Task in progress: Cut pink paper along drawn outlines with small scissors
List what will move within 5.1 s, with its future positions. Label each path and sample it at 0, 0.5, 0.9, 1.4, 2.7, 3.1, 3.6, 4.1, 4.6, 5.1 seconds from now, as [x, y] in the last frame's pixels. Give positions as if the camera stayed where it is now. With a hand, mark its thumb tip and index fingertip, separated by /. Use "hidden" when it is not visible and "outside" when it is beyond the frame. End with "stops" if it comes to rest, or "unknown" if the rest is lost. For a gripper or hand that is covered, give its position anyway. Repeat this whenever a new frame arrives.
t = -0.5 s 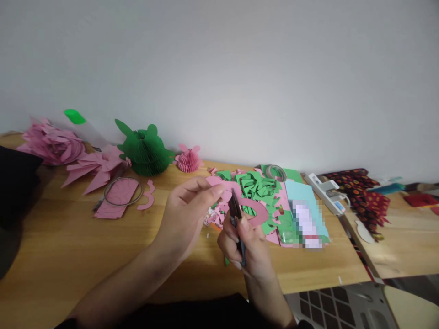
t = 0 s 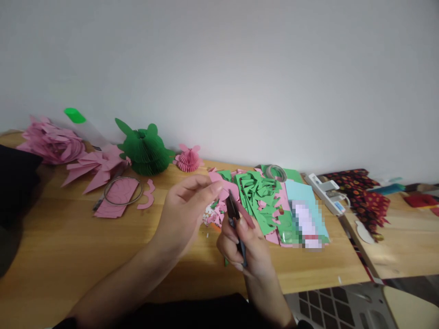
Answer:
small blue-handled scissors: [237, 228] [238, 227] [243, 227] [246, 227] stops
small curved pink paper piece: [225, 187] [225, 178] [225, 180] [226, 185] [228, 187] [230, 190] stops
left hand: [226, 183]/[220, 189] [225, 182]/[219, 187] [224, 185]/[220, 192] [229, 193]/[224, 199] [226, 195]/[225, 201] [232, 202]/[224, 208] [233, 201]/[225, 205] stops
right hand: [241, 218]/[235, 241] [244, 216]/[232, 240] [248, 212]/[239, 242] [252, 211]/[241, 242] [251, 212]/[234, 246] [252, 213]/[240, 245] [251, 212]/[241, 243] [253, 210]/[243, 243] [250, 212]/[242, 244] [251, 213]/[242, 246]

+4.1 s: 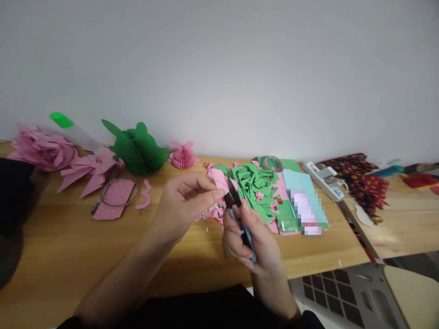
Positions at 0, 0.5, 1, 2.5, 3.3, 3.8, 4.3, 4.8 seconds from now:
small curved pink paper piece: [219, 182] [220, 181] [222, 182] [223, 185] [223, 188] [223, 192] [222, 195] [221, 196]
right hand: [243, 200]/[236, 234] [241, 203]/[235, 234] [241, 204]/[235, 236] [241, 206]/[236, 237] [238, 208]/[236, 240] stops

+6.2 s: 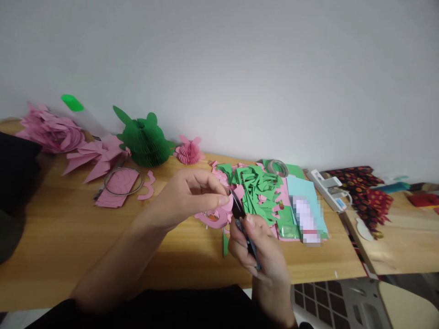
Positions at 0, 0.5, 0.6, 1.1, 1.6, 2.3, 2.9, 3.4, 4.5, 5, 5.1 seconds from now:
small blue-handled scissors: [244, 226] [252, 214] [259, 208] [264, 197] [254, 202] [170, 176] [169, 179] [175, 192] [176, 199] stops
small curved pink paper piece: [229, 201] [233, 192] [233, 191] [236, 194] hidden hidden hidden hidden hidden hidden hidden
thin tape ring: [123, 180] [123, 180] [123, 180] [123, 180] [123, 180] [121, 179] [52, 201] [68, 201] [60, 198] [74, 196] [76, 195]
left hand: [226, 202]/[224, 203] [236, 192]/[233, 192] [237, 191]/[234, 192] [240, 192]/[235, 195] [212, 199]/[216, 196] [127, 191]/[131, 195] [68, 213]/[76, 216] [75, 212]/[82, 214] [74, 206]/[77, 203] [98, 176]/[91, 174] [96, 174]/[92, 174]
right hand: [247, 215]/[244, 246] [257, 199]/[242, 223] [265, 196]/[248, 214] [250, 200]/[248, 202] [241, 201]/[243, 203] [157, 181]/[160, 184] [159, 183]/[156, 180] [163, 196]/[161, 196] [166, 206]/[161, 207] stops

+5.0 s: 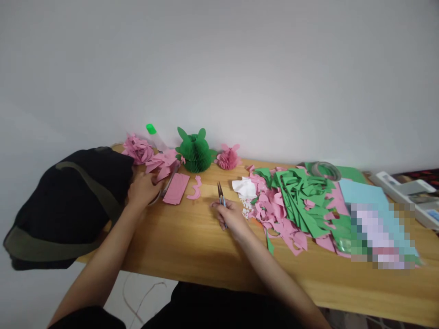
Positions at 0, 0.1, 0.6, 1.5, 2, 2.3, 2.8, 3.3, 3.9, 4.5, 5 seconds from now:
small blue-handled scissors: [222, 201] [223, 200] [222, 198] [221, 199] [221, 200] [221, 201] [230, 198] [297, 173] [305, 173] [281, 180] [287, 181]
thin tape ring: [150, 194] [151, 193] [150, 192] [154, 185] stops
pink paper strip with drawn outlines: [176, 188] [176, 188] [176, 188] [179, 183] [179, 186] [179, 185] [208, 194] [262, 183] [256, 137] [249, 146] [252, 149]
left hand: [163, 179]/[158, 178] [162, 178]/[159, 178] [162, 180]/[157, 181] [192, 199]/[192, 197] [181, 189]/[177, 186] [181, 190]/[175, 189] [206, 194]/[202, 199] [274, 190]/[257, 186] [278, 146]/[261, 154] [280, 153]/[270, 163] [281, 156]/[273, 168]
right hand: [215, 206]/[211, 206] [216, 206]/[212, 206] [214, 203]/[212, 204] [213, 204]/[210, 205] [213, 205]/[211, 207] [214, 207]/[213, 208] [219, 200]/[218, 204] [273, 180]/[271, 185] [320, 166]/[283, 173] [293, 169]/[266, 190] [300, 168]/[272, 190]

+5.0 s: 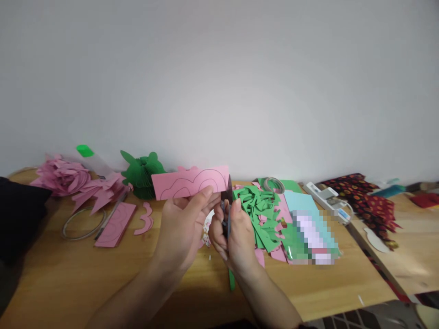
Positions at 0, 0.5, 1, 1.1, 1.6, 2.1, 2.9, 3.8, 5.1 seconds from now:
small blue-handled scissors: [229, 210] [229, 209] [228, 209] [228, 209] [228, 211] [230, 211] [231, 212] [240, 212] [238, 214]
pink paper strip with drawn outlines: [191, 183] [191, 184] [190, 183] [191, 182] [192, 180] [192, 182] [194, 181] [198, 188] [199, 184]
right hand: [238, 197]/[218, 219] [238, 197]/[217, 220] [237, 197]/[219, 221] [237, 198]/[220, 222] [234, 199]/[223, 226] [239, 198]/[224, 225] [240, 200]/[226, 229] [244, 201]/[232, 229] [244, 201]/[233, 229]

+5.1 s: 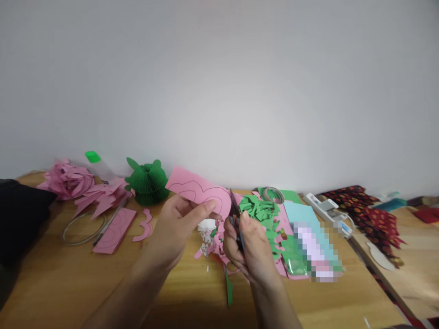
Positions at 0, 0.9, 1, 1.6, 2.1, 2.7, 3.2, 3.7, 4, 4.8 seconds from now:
small blue-handled scissors: [237, 223] [236, 225] [236, 224] [235, 225] [234, 225] [235, 226] [235, 226] [230, 219] [244, 234] [245, 261]
pink paper strip with drawn outlines: [200, 192] [198, 188] [198, 188] [199, 185] [197, 189] [200, 191] [201, 191] [202, 186] [222, 199] [222, 220]
left hand: [221, 203]/[213, 210] [214, 198]/[207, 205] [213, 199]/[205, 207] [211, 195]/[208, 199] [211, 203]/[206, 208] [211, 203]/[209, 207] [212, 202]/[213, 201] [214, 199]/[211, 193] [236, 210]/[228, 211] [231, 230]/[226, 244]
right hand: [243, 210]/[231, 238] [239, 212]/[231, 239] [239, 211]/[230, 238] [238, 214]/[232, 241] [239, 213]/[232, 242] [239, 212]/[233, 244] [238, 213]/[233, 242] [238, 211]/[232, 242] [252, 226]/[240, 253] [251, 244]/[239, 272]

